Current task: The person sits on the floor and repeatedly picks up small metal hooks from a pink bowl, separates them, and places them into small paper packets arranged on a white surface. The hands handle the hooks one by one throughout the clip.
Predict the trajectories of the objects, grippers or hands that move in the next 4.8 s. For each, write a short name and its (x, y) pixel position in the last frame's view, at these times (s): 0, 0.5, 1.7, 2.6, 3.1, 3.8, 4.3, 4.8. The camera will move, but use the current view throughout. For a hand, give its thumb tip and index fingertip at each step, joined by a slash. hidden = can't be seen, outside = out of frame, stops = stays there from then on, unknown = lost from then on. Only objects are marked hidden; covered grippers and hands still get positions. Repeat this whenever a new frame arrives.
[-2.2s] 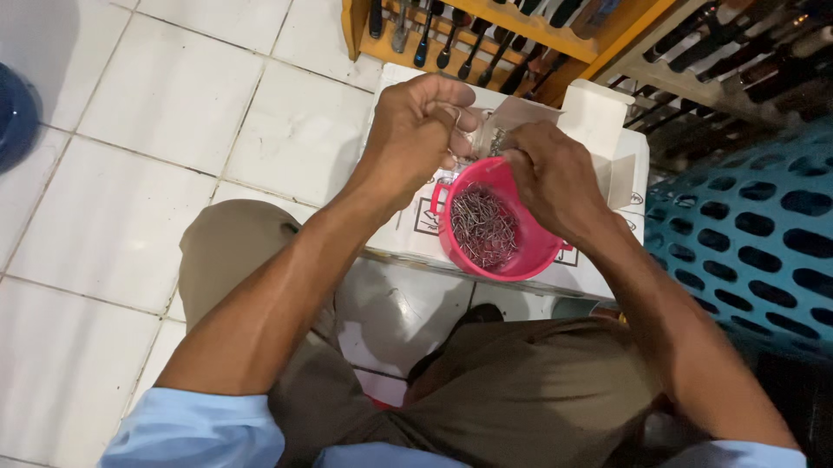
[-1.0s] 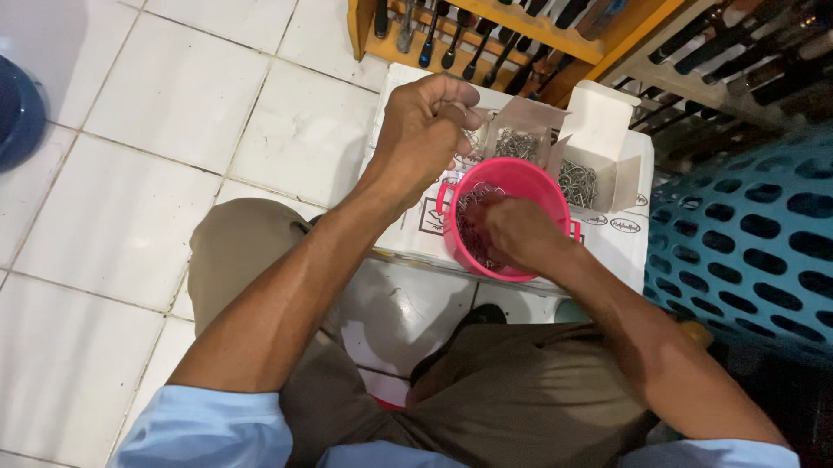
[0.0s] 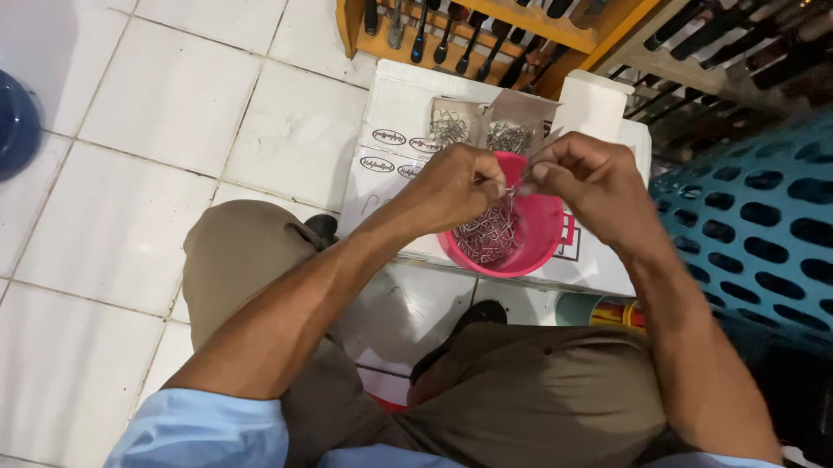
silver metal fishing hook: (470, 161) (480, 183) (488, 190) (495, 178) (494, 156) (493, 121) (494, 127) (495, 131)
left hand: (492, 192)/(506, 193) (496, 188)/(505, 187) (507, 199)/(517, 195) (515, 187)/(523, 192) (492, 141)/(507, 135) (486, 122)/(506, 113) (491, 130)/(511, 124) (492, 135)/(512, 127)
right hand: (530, 171)/(528, 167) (517, 193)/(515, 188) (534, 212)/(530, 208) (513, 201)/(513, 195) (556, 134)/(553, 130) (489, 209)/(485, 207) (470, 227)/(473, 233) (474, 234)/(471, 236)

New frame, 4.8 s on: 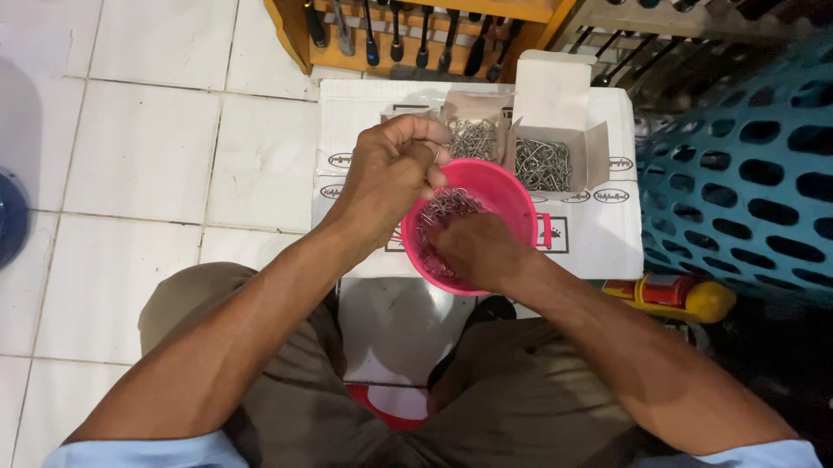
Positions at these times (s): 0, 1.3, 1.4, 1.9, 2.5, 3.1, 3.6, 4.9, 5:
silver metal fishing hook: (432, 151) hidden hidden (434, 180) (445, 198) (443, 188) (446, 193) (472, 191) (473, 194)
silver metal fishing hook: hidden (466, 201) (471, 198) (467, 193) (503, 169) (489, 188) (492, 193) (503, 177) (499, 177)
left hand: (429, 156)/(451, 142) (444, 178)/(465, 175) (457, 186)/(472, 184) (455, 190)/(465, 186) (471, 216)/(483, 211) (470, 194)/(484, 201) (470, 195)/(481, 198) (468, 197)/(485, 191) (469, 201)/(484, 198)
right hand: (450, 247)/(449, 247) (481, 214)/(466, 216) (482, 215)/(466, 216) (475, 211)/(464, 195) (490, 181)/(488, 162) (501, 187)/(495, 172) (505, 198)/(493, 191) (506, 186)/(498, 177) (507, 185)/(499, 175)

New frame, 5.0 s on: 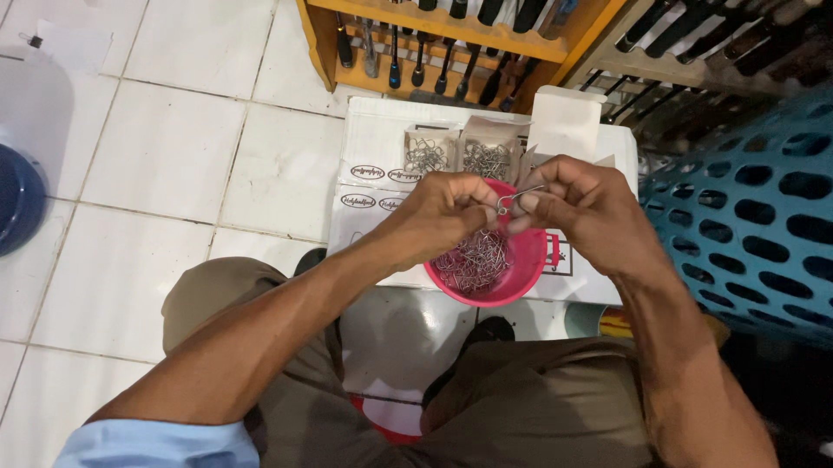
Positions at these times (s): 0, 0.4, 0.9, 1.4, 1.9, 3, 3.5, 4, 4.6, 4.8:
silver metal fishing hook: (492, 208) (484, 196) (465, 189) (463, 189) (466, 191) (463, 189) (462, 193) (475, 191) (452, 162) (443, 152)
silver metal fishing hook: (518, 194) (518, 190) (510, 192) (497, 185) (502, 181) (495, 183) (513, 193) (510, 186) (496, 215) (489, 200)
left hand: (488, 214)/(502, 212) (495, 209)/(506, 199) (489, 196)/(499, 203) (488, 196)/(491, 205) (489, 201)/(496, 202) (497, 197)/(507, 189) (490, 191)/(507, 194) (470, 179)/(487, 186) (466, 189)/(486, 194) (432, 140)/(452, 137)
right hand: (525, 201)/(518, 192) (512, 201)/(515, 189) (507, 205)/(507, 193) (500, 196)/(501, 187) (508, 193)/(514, 178) (506, 200)/(507, 175) (526, 181)/(523, 185) (529, 184)/(519, 175) (498, 212)/(492, 197) (501, 195)/(498, 186)

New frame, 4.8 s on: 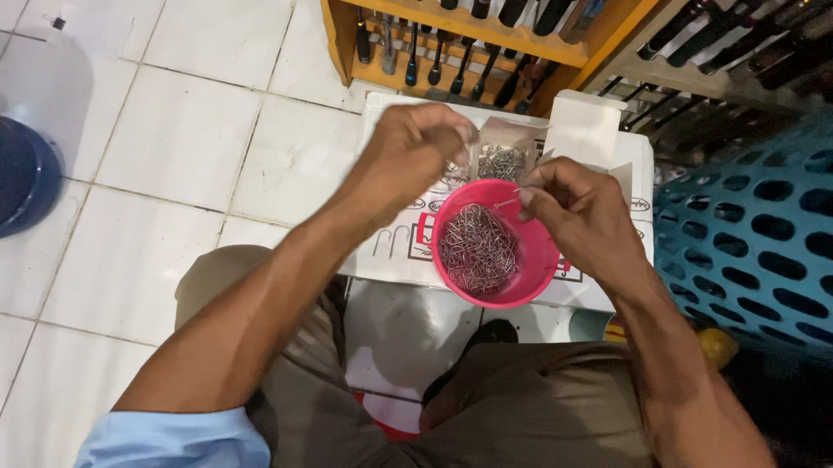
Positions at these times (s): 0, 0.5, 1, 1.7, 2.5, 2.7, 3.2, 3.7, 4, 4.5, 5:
silver metal fishing hook: (466, 149) (456, 141) (447, 145) (454, 151) (453, 180) (461, 182) (450, 163) (421, 123) (418, 126) (440, 142) (452, 147)
silver metal fishing hook: (508, 200) (479, 152) hidden hidden (490, 165) (484, 173) (471, 153) (462, 138) hidden hidden hidden
left hand: (455, 137)/(475, 134) (448, 124)/(465, 131) (440, 128)/(461, 138) (447, 136)/(462, 141) (452, 112)/(486, 159) (448, 109)/(489, 157) (456, 118)/(471, 145) (412, 78)/(445, 98) (410, 83)/(442, 97) (433, 140)/(456, 121) (443, 144)/(466, 134)
right hand: (520, 196)/(517, 187) (476, 152)/(475, 145) (467, 151)/(474, 154) (470, 146)/(461, 141) (502, 168)/(504, 162) (480, 184)/(482, 170) (496, 158)/(496, 146) (463, 137)/(473, 123) (475, 143)/(466, 145) (478, 249)/(473, 234) (458, 234)/(467, 226)

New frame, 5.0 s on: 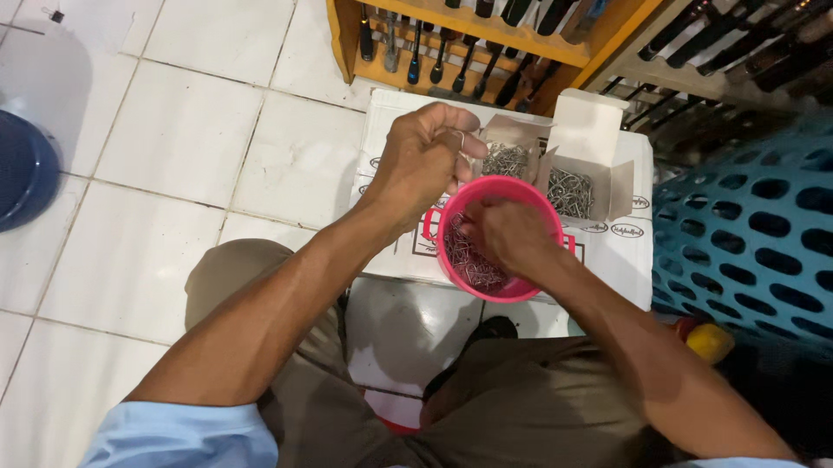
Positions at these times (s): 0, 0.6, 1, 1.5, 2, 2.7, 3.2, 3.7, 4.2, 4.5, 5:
silver metal fishing hook: (461, 142) (469, 158) (476, 181) (479, 188) (480, 163) (478, 162) (482, 163) (480, 166) (484, 197) stops
silver metal fishing hook: hidden (496, 198) (496, 188) (502, 182) hidden hidden hidden hidden hidden hidden hidden
left hand: (452, 138)/(474, 129) (463, 160)/(483, 151) (484, 130)/(499, 167) (495, 138)/(505, 177) (485, 125)/(502, 158) (477, 133)/(497, 157) (480, 137)/(498, 157) (485, 137)/(497, 162) (491, 203)/(502, 199) (487, 209)/(497, 212) (484, 208)/(493, 210)
right hand: (462, 229)/(470, 221) (508, 214)/(504, 207) (515, 192)/(512, 189) (514, 187)/(513, 186) (609, 170)/(600, 176) (540, 194)/(521, 187) (469, 224)/(484, 231) (478, 230)/(487, 234) (518, 225)/(513, 232) (520, 225)/(516, 235) (509, 224)/(495, 217)

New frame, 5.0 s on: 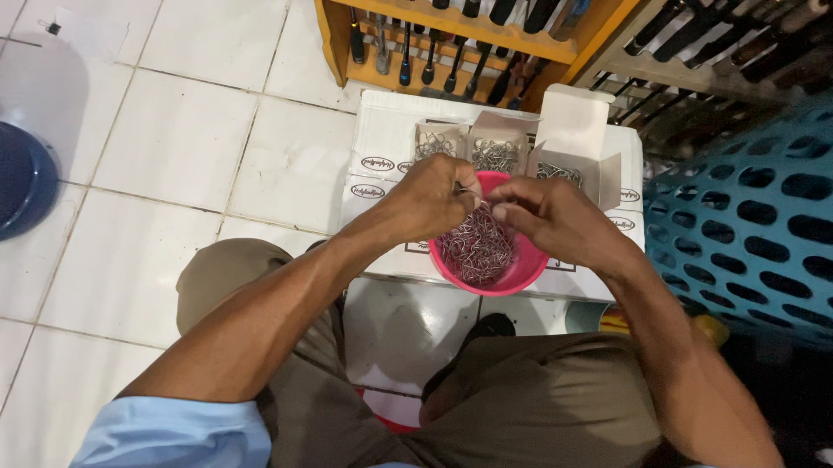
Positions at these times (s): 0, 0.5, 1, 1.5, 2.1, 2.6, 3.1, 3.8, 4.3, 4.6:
silver metal fishing hook: (467, 192) (463, 194) (474, 199) (476, 181) (469, 168) (471, 173) (472, 184) (472, 200) (463, 201) (473, 202)
silver metal fishing hook: (487, 204) (491, 192) (490, 184) hidden hidden hidden hidden hidden hidden hidden
silver metal fishing hook: hidden hidden hidden hidden hidden hidden hidden (500, 211) (511, 214) (556, 188)
left hand: (473, 202)/(481, 205) (470, 137)/(484, 183) (480, 147)/(495, 191) (482, 151)/(491, 178) (470, 140)/(486, 159) (474, 145)/(488, 163) (476, 148)/(488, 173) (489, 212)/(494, 213) (471, 208)/(481, 215) (471, 199)/(488, 202)
right hand: (497, 217)/(483, 211) (499, 197)/(500, 193) (503, 183)/(501, 185) (590, 172)/(587, 174) (495, 216)/(492, 213) (472, 226)/(478, 225) (497, 230)/(486, 225) (507, 219)/(495, 221) (518, 209)/(509, 207) (557, 183)/(550, 172)

